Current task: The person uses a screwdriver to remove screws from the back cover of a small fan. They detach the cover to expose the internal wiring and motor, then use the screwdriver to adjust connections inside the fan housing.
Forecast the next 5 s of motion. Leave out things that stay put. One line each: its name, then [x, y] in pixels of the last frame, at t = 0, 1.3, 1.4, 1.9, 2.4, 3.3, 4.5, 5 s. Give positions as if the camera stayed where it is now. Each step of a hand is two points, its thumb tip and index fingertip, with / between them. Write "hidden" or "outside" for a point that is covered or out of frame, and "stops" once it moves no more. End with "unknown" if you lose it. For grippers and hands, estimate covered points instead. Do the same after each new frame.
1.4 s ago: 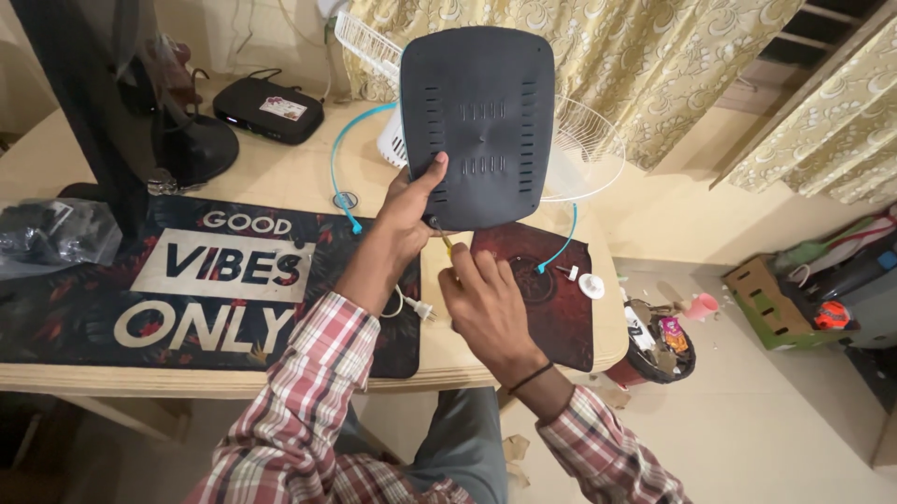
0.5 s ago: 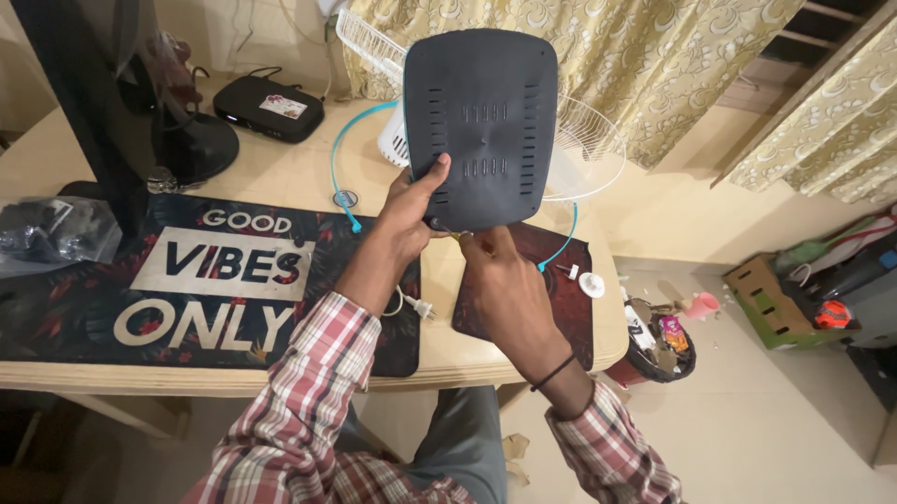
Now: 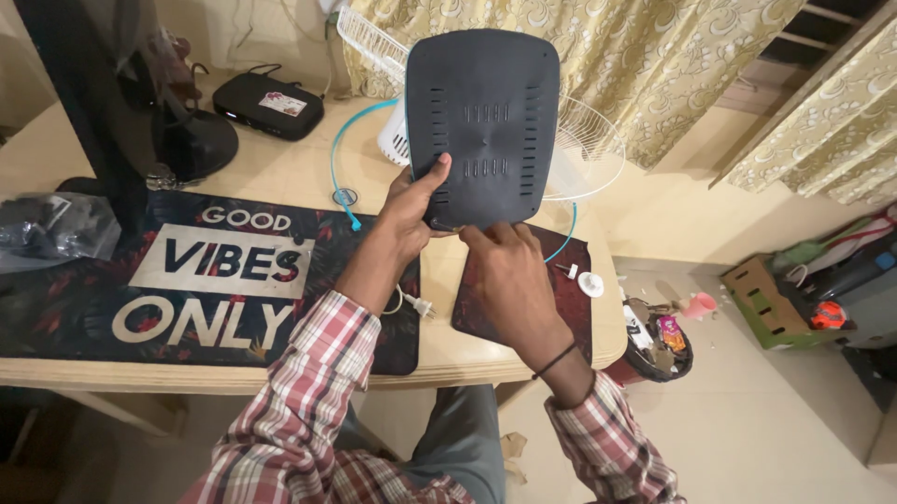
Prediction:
right hand: [485, 259]/[463, 233] [481, 264]/[465, 233] [481, 262]/[473, 227] [465, 274]/[456, 260] [477, 263]/[474, 233] [471, 255]/[458, 233] [484, 257]/[467, 231] [483, 264]/[467, 232]

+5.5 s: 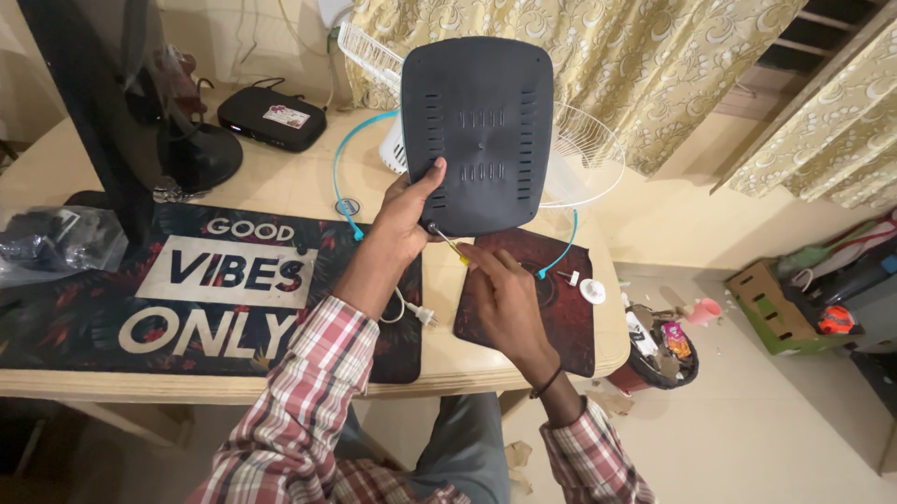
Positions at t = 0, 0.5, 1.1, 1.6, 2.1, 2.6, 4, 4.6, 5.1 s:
black vented base cover: [478, 136] [474, 136] [468, 132] [473, 131] [480, 136] [480, 135] [465, 129] [454, 132] [460, 135]
yellow-handled screwdriver: [461, 255] [453, 236] [445, 237] [463, 239] [456, 224] [463, 234] [513, 233] [542, 281] [514, 278]
left hand: [439, 164]/[444, 158] [438, 162]/[441, 163] [437, 170]/[448, 165] [437, 191]/[439, 181] [442, 190]/[442, 181] [439, 189]/[440, 180] [428, 180]/[434, 170] [423, 184]/[428, 175] [423, 189]/[431, 179]
right hand: [479, 273]/[464, 245] [479, 257]/[459, 236] [470, 275]/[449, 247] [461, 254]/[470, 233] [472, 260]/[461, 243] [472, 259]/[461, 239] [524, 260]/[530, 238] [549, 295]/[550, 285] [493, 254]/[498, 254]

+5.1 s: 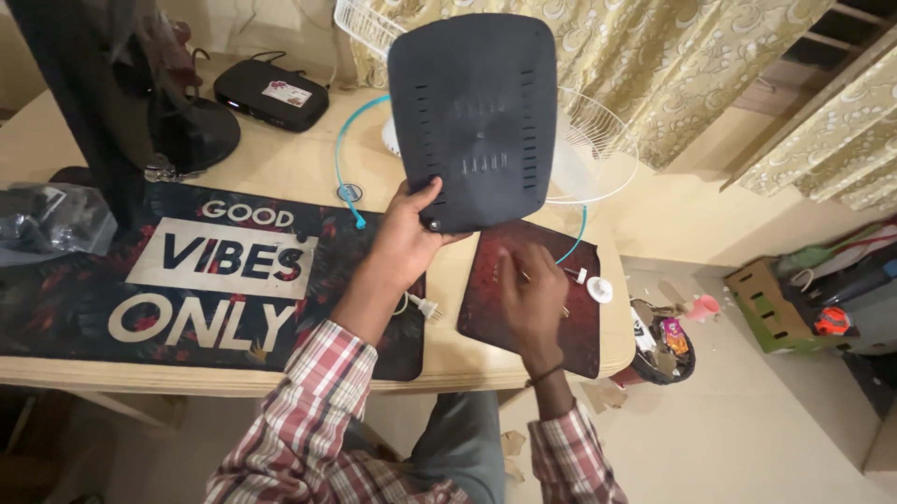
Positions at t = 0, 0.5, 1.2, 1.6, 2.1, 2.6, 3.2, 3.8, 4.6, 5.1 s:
black vented base cover: [475, 123] [498, 130] [497, 127] [493, 121] [463, 93] [467, 90] stops
teal and white table fan: [448, 113] [462, 121] [460, 118] [459, 116] [440, 95] stops
yellow-handled screwdriver: [563, 311] [563, 311] [563, 311] [563, 311] [563, 311] [555, 308] [506, 319] [465, 280] [465, 276] [456, 273]
left hand: [433, 180]/[441, 169] [446, 184]/[446, 181] [446, 181]/[448, 173] [445, 172]/[447, 167] [420, 151]/[428, 140] [428, 196]/[421, 131] stops
right hand: [503, 253]/[509, 253] [434, 227]/[449, 219] [455, 234]/[445, 210] [442, 233]/[450, 196] [557, 302]/[564, 295] [561, 308]/[569, 304] [530, 263]/[534, 245] [503, 245]/[506, 231] [505, 241]/[507, 225] [497, 247]/[499, 225]

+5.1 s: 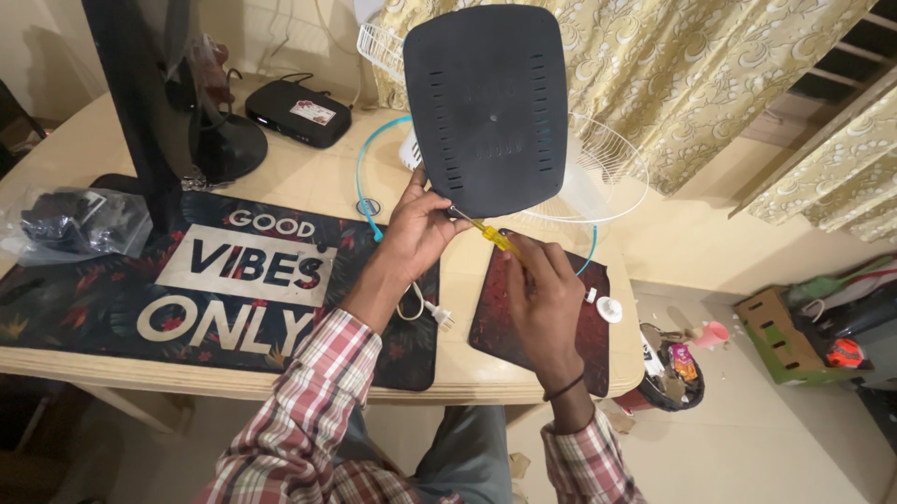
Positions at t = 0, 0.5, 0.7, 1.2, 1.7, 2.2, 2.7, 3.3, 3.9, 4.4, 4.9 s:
right hand: [511, 255]/[513, 235] [493, 272]/[484, 241] [500, 262]/[493, 236] [503, 268]/[494, 242] [517, 263]/[514, 229] [510, 259]/[499, 239] [523, 248]/[524, 228] [523, 247]/[525, 228] [534, 236]/[532, 225] [533, 237]/[536, 226] [525, 253]/[520, 234]

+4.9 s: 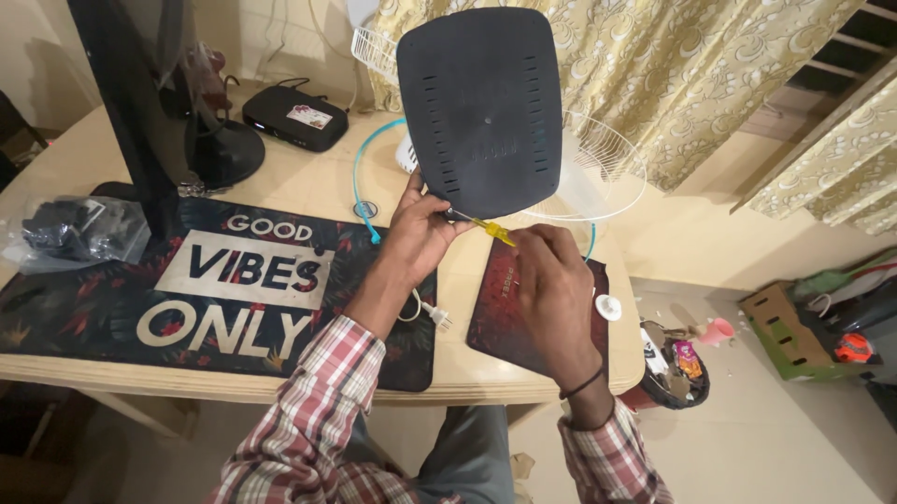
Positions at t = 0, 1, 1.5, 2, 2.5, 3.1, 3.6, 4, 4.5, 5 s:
black vented base cover: [482, 113] [482, 114] [477, 115] [475, 118] [485, 121] [488, 120] [488, 122] [488, 123] [495, 132] [521, 141]
teal and white table fan: [458, 115] [458, 115] [456, 117] [454, 120] [461, 121] [462, 121] [462, 123] [461, 124] [465, 128] [439, 134]
yellow-handled screwdriver: [498, 232] [485, 230] [576, 290] [553, 303] stops
right hand: [522, 251]/[516, 232] [519, 261]/[507, 253] [593, 311]/[593, 305] [564, 316]/[570, 288] [459, 232]/[473, 206] [447, 225]/[460, 209] [448, 228]/[460, 213] [449, 234]/[449, 212] [459, 238]/[459, 222] [463, 237]/[468, 222]

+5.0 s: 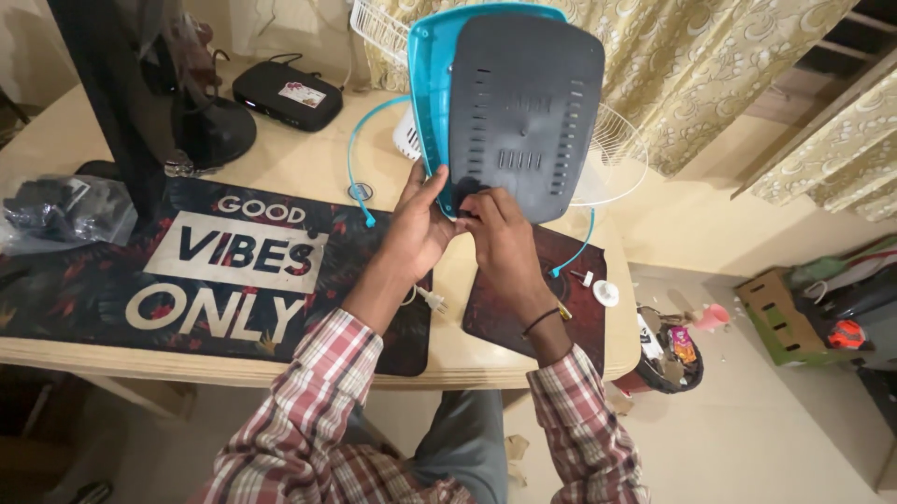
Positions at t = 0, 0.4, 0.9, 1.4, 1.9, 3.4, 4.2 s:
black vented base cover: [526, 120] [552, 168] [503, 273] [524, 270] [499, 275] [337, 224] [267, 260]
teal and white table fan: [440, 112] [475, 124] [482, 150] [471, 171] [462, 187] [458, 197] [458, 197]
left hand: [443, 170]/[445, 151] [443, 193]/[450, 173] [427, 213]/[437, 192] [423, 250]/[423, 230] [422, 275]/[417, 246] [236, 195]/[247, 157] [184, 296]/[176, 279]
right hand: [463, 221]/[469, 205] [464, 227]/[470, 214] [518, 222]/[526, 219] [573, 231]/[581, 229] [538, 233]/[546, 232] [472, 258]/[472, 250] [428, 311]/[427, 308]

